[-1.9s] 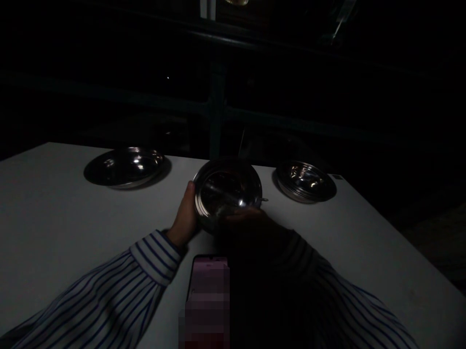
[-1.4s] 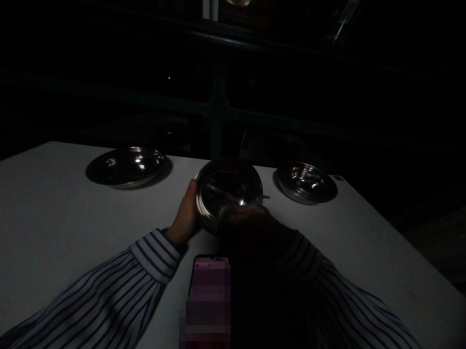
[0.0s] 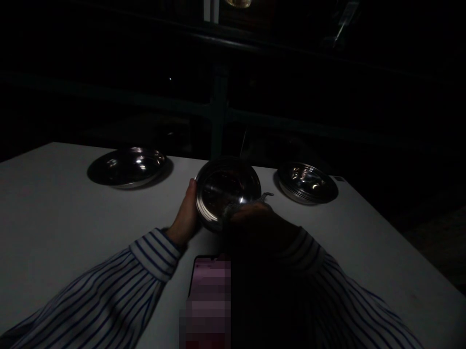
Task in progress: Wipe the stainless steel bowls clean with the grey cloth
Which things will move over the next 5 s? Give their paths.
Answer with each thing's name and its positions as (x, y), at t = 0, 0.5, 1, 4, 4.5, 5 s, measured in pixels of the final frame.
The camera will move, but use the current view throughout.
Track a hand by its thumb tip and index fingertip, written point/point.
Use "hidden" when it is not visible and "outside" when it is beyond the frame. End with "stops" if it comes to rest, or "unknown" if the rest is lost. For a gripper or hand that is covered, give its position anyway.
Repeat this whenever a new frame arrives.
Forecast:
grey cloth: hidden (237, 212) (244, 209) (217, 226) (225, 220) (233, 215)

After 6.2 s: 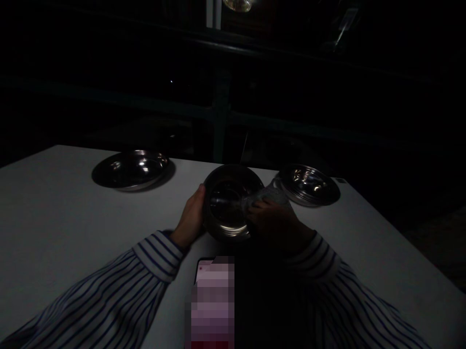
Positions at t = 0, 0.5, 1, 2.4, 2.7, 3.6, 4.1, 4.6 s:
grey cloth: (262, 199) (235, 209) (248, 194) (232, 205) (227, 215) (229, 208) stops
right hand: (251, 221)/(246, 223) (243, 220)/(227, 212) (255, 187)/(248, 180) (241, 217)/(237, 215) (232, 227)/(229, 221) unknown

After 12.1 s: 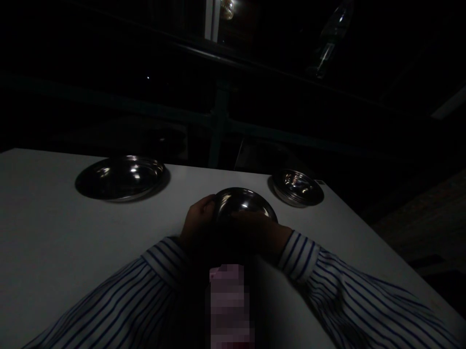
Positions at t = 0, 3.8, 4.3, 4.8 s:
small stainless steel bowl: (245, 216) (243, 213) (236, 214) (234, 212)
left hand: (217, 202)/(226, 200) (214, 202)/(219, 199) (213, 197)/(209, 192) (210, 199)/(208, 196)

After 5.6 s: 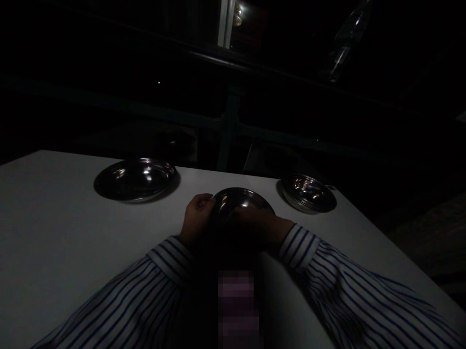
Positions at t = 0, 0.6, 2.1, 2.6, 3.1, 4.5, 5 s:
grey cloth: hidden hidden (229, 207) (232, 209) (232, 216) (239, 217) (228, 210)
left hand: (217, 201)/(214, 198) (217, 199)/(211, 198) (214, 198)/(211, 200) (220, 203)/(223, 201) stops
right hand: (235, 229)/(227, 225) (238, 235)/(228, 231) (238, 221)/(228, 219) (239, 212)/(234, 212) (236, 227)/(229, 223) (250, 230)/(243, 229) (234, 220)/(227, 220)

